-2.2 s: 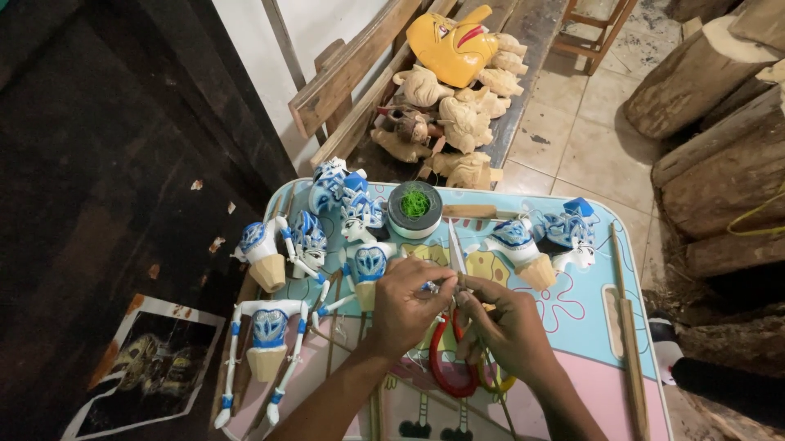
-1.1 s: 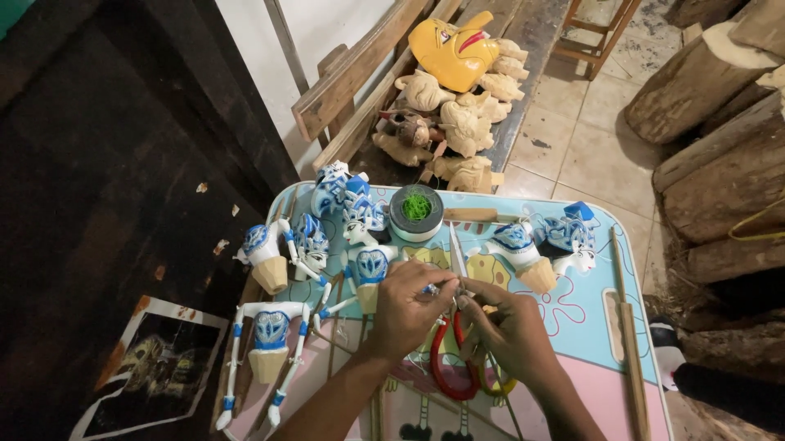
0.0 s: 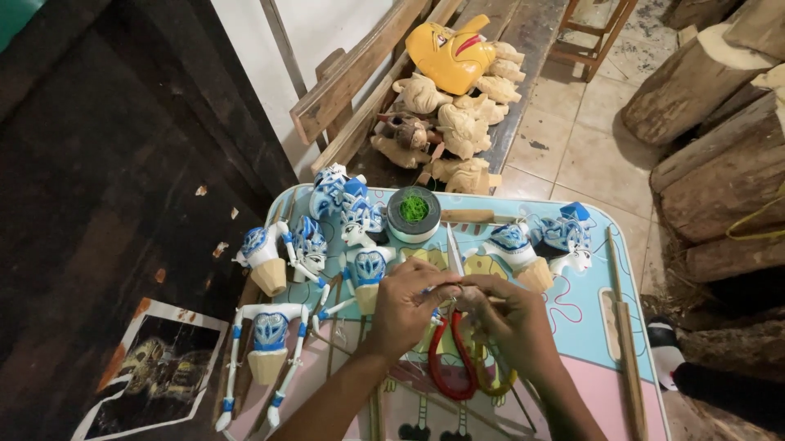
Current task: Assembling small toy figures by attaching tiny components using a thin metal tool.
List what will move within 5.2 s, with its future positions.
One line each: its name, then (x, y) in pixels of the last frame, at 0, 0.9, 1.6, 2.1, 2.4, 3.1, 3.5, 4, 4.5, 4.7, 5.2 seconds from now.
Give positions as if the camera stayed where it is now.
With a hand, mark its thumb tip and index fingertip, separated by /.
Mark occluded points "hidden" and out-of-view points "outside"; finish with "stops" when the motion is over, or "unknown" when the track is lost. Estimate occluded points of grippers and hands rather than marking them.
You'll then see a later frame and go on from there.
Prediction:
thin wooden rod: (503, 371) (509, 386) (509, 388) (510, 385) (507, 382) (498, 387) stops
white string: (456, 294) (482, 295) (493, 288) (493, 291) (486, 290) (481, 295) (480, 297) (470, 289) (469, 285) stops
left hand: (458, 292)/(458, 273) (466, 304)/(464, 299) (459, 300)/(461, 298) (466, 313)/(465, 296) (463, 302)/(464, 301) (466, 305)/(464, 296) (461, 302)/(465, 298) (456, 294)/(462, 295) (455, 289)/(461, 292) stops
right hand: (467, 296)/(457, 285) (540, 274)/(526, 281) (592, 268)/(575, 269) (591, 264)/(579, 270) (587, 266)/(576, 273) (585, 266)/(575, 277) (585, 264)/(573, 278) (566, 258)/(554, 257) (534, 270)/(532, 263) (486, 294)/(497, 280) (495, 287)/(493, 279)

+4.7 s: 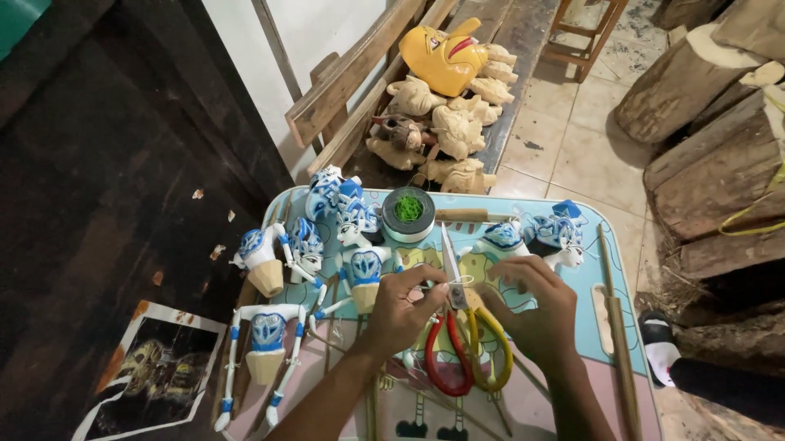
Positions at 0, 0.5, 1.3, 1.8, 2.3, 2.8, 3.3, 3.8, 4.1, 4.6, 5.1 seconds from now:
small blue and white puppet arm: (426, 296) (428, 300) (429, 307) (428, 310) (429, 298) (438, 306) (435, 309) (427, 314) (431, 313) (435, 316) (450, 279)
white string: (461, 281) (461, 278) (465, 268) (458, 275) (453, 289) (451, 289) (446, 284) (442, 295) (443, 289) (448, 293) (450, 299)
left hand: (447, 286)/(453, 287) (442, 283)/(449, 286) (436, 275)/(443, 281) (445, 281)/(450, 287) (458, 290)/(464, 289) (468, 317)/(470, 309) (447, 280)/(459, 301) (443, 285)/(448, 298) (445, 287)/(449, 301) (451, 292)/(452, 307) (452, 293)/(450, 300)
right hand: (479, 290)/(489, 275) (488, 282)/(486, 275) (511, 265)/(521, 258) (510, 266)/(508, 254) (454, 292)/(452, 286) (465, 286)/(460, 281) (458, 296)/(455, 282) (450, 298)/(447, 293) (449, 302)/(447, 300) (448, 315)/(450, 311) (457, 308)/(455, 305)

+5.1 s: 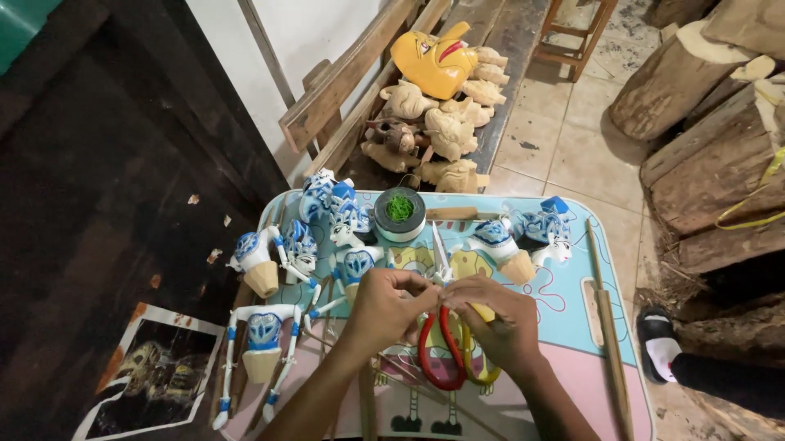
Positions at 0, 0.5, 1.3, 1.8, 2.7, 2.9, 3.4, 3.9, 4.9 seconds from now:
small blue and white puppet arm: (439, 277) (439, 276) (436, 267) (440, 263) (424, 297) (422, 298) (421, 304) (419, 304) (460, 269)
thin wooden rod: hidden hidden hidden (480, 371) (435, 371) (426, 371) (429, 371) hidden hidden
left hand: (441, 290)/(440, 298) (442, 294)/(443, 297) (443, 295)/(438, 288) (447, 291)/(440, 292) (435, 298)/(436, 297) (436, 296)/(435, 296) (436, 300)/(437, 297) (435, 299)/(440, 299) (430, 295)/(429, 312)
right hand: (447, 305)/(444, 302) (452, 299)/(446, 294) (441, 292)/(443, 285) (448, 290)/(433, 286) (441, 290)/(433, 282) (446, 289)/(434, 283) (440, 297)/(435, 282) (443, 298)/(441, 293) (437, 324)/(431, 308)

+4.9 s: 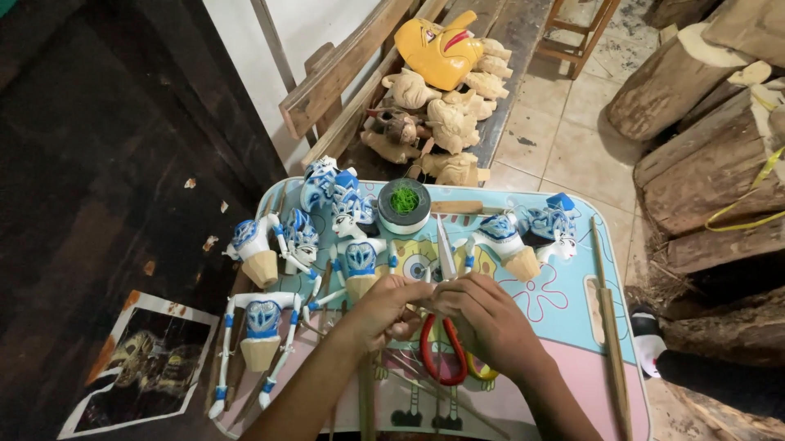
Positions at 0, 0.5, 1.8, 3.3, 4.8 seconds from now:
small blue and white puppet arm: (467, 263) (451, 284) (451, 293) (453, 289) (435, 288)
thin wooden rod: hidden (467, 371) (472, 371) (453, 360) (431, 362)
white string: hidden (435, 300) (437, 296) (447, 287) (447, 280)
left hand: (436, 289)/(434, 306) (434, 285)/(438, 299) (432, 295)/(433, 286) (443, 284)/(440, 296) (446, 282)/(446, 283)
right hand: (443, 318)/(437, 302) (453, 302)/(448, 276) (447, 303)/(442, 292) (448, 294)/(441, 282) (449, 286)/(448, 278)

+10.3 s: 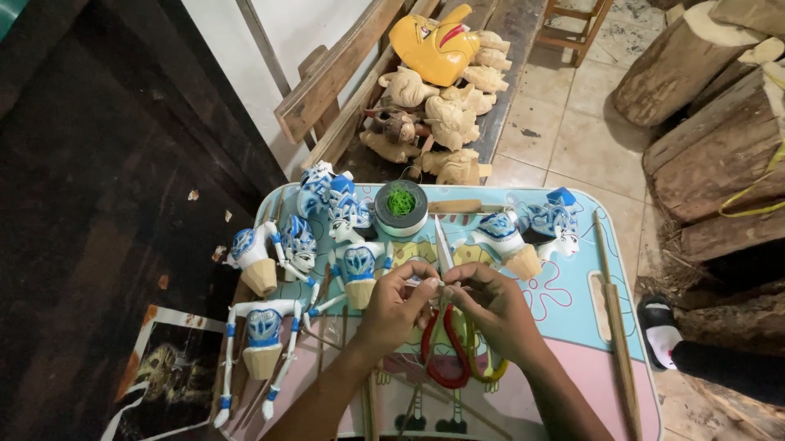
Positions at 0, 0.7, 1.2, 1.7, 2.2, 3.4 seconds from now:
small blue and white puppet arm: (420, 283) (426, 304) (421, 307) (421, 299) (425, 299) (433, 305)
left hand: (436, 281)/(439, 284) (443, 288)/(444, 277) (424, 279)/(425, 290) (429, 278)/(432, 279) (430, 275)/(429, 271) (446, 281)/(450, 285)

